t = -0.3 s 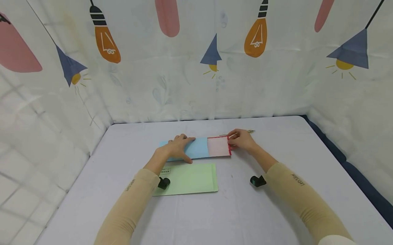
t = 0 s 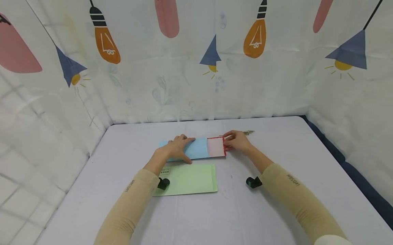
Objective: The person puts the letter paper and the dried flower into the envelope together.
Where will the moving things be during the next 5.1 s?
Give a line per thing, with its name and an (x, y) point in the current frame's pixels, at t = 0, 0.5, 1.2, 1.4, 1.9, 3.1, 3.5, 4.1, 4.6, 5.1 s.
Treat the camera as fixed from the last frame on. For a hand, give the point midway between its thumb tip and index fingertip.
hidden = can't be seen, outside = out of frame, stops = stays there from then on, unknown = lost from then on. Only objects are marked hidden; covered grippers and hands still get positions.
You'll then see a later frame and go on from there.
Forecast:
right hand: (218, 141) (213, 142) (206, 143) (205, 144) (203, 144) (241, 131) (247, 129) (243, 132) (242, 134) (240, 137)

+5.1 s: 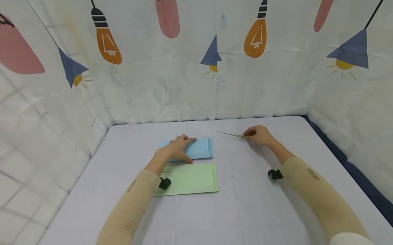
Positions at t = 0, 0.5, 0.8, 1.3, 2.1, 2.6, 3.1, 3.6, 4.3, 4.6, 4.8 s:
dried flower sprig: (237, 135) (233, 142) (230, 146) (222, 147) (213, 150) (215, 150) (214, 150) (213, 149) (211, 147) hidden hidden
right hand: (241, 137) (238, 143) (235, 146) (226, 147) (213, 149) (220, 146) (220, 150) (217, 148) (207, 149) (204, 149) (203, 148)

